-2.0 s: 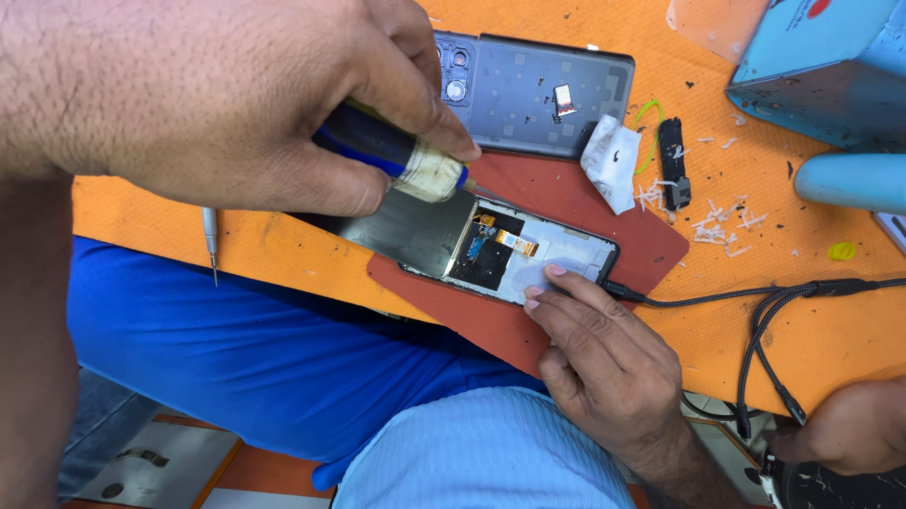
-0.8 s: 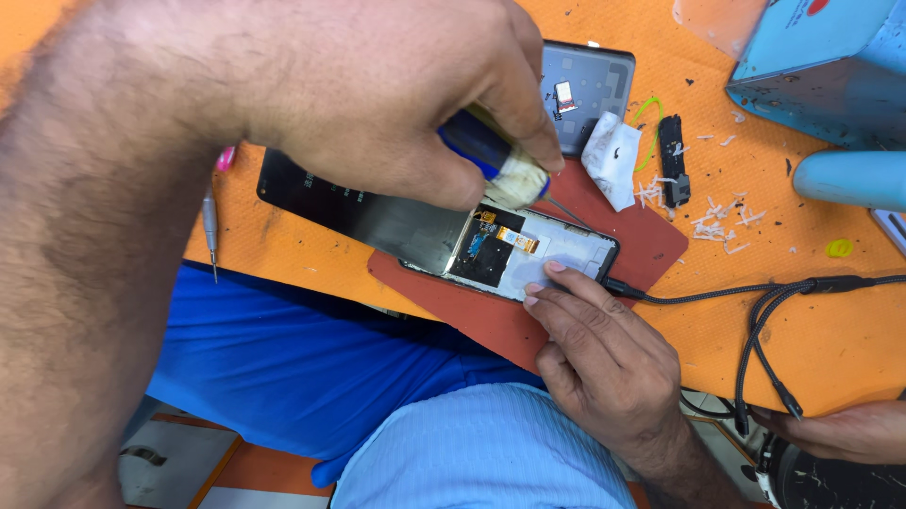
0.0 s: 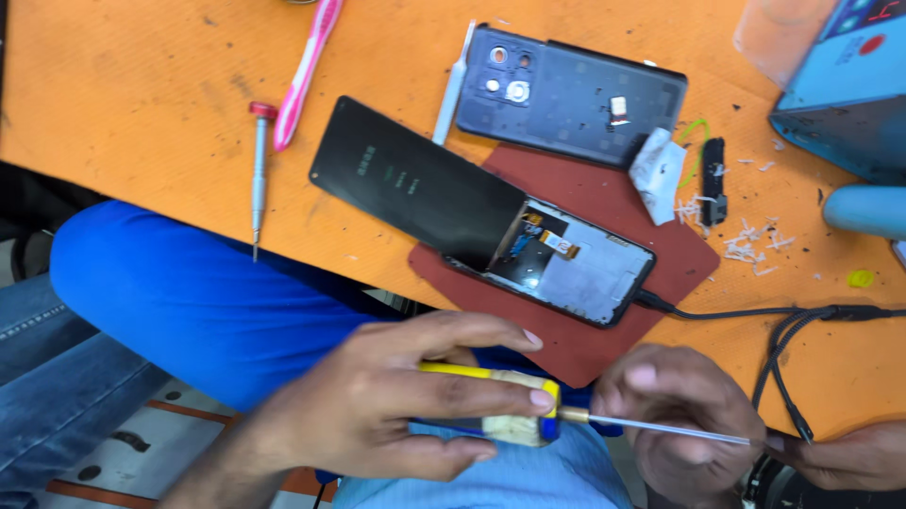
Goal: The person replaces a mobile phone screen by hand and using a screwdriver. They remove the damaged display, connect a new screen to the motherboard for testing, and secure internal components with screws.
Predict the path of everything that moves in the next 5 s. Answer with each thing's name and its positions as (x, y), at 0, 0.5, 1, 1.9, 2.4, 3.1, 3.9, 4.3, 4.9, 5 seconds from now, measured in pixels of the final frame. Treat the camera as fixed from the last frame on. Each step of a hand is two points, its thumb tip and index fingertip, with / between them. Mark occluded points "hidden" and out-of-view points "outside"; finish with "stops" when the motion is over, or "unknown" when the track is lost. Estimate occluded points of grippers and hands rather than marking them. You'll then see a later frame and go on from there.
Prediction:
blue and yellow rotary tool with metal rod: (481, 403) (499, 437) (258, 369) (147, 300) (154, 304) (141, 332) (124, 353) (131, 343) (198, 310) (200, 311)
left hand: (483, 453)/(527, 401) (515, 483)/(533, 405) (259, 446)/(241, 322) (101, 376)/(112, 253) (110, 379)/(119, 256) (108, 410)/(104, 275) (91, 428)/(108, 288) (108, 409)/(114, 282) (247, 326)/(165, 267) (249, 323)/(166, 265)
right hand: (691, 444)/(644, 370) (838, 376)/(766, 369) (831, 264)/(819, 254) (489, 217)/(482, 166) (414, 273)/(480, 170) (442, 376)/(419, 315) (615, 223)/(539, 287) (622, 202)/(539, 286) (617, 219)/(561, 291) (618, 220)/(565, 290)

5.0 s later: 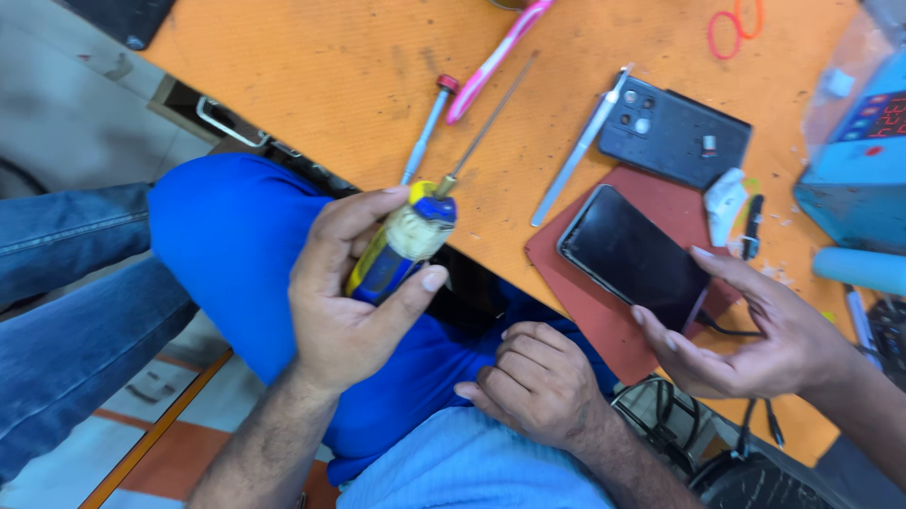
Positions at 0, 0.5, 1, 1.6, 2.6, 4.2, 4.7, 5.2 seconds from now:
blue and yellow rotary tool with metal rod: (402, 249) (417, 244) (458, 151) (406, 81) (237, 7) (258, 33) stops
left hand: (435, 272)/(395, 199) (452, 260)/(423, 194) (443, 162)/(504, 136) (416, 134)/(453, 106) (261, 45)/(279, 3) (280, 89)/(305, 13) (270, 102)/(299, 21) (272, 105)/(298, 20)
right hand: (707, 259)/(647, 308) (710, 261)/(640, 331) (534, 286)/(567, 232) (487, 257)/(501, 268) (617, 258)/(571, 271) (675, 244)/(616, 303) (420, 303)/(433, 285) (416, 294)/(425, 276)

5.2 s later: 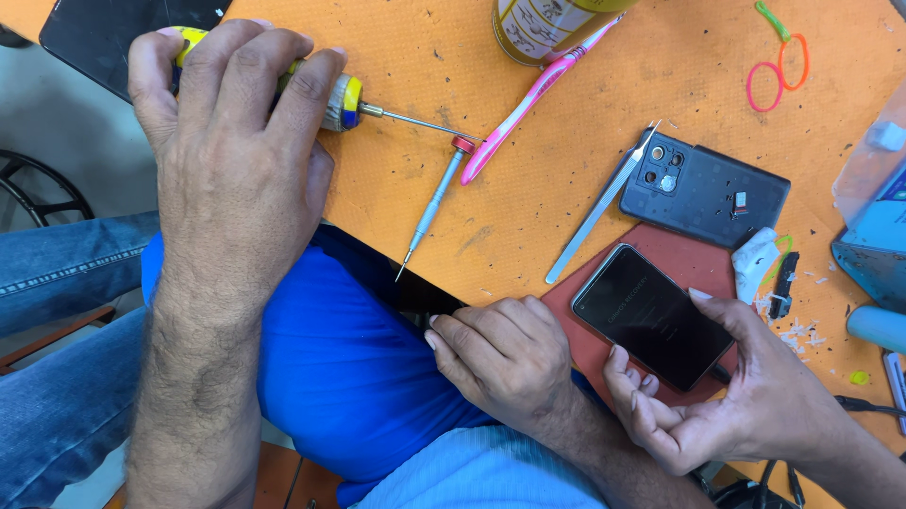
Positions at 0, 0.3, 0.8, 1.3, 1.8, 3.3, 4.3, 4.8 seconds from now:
right hand: (429, 338)/(438, 321) (429, 339)/(436, 322) (428, 336)/(437, 321) (428, 335)/(436, 321) (429, 335)/(437, 321) (428, 337)/(437, 323) (435, 387)/(450, 375) (457, 398)/(443, 376)

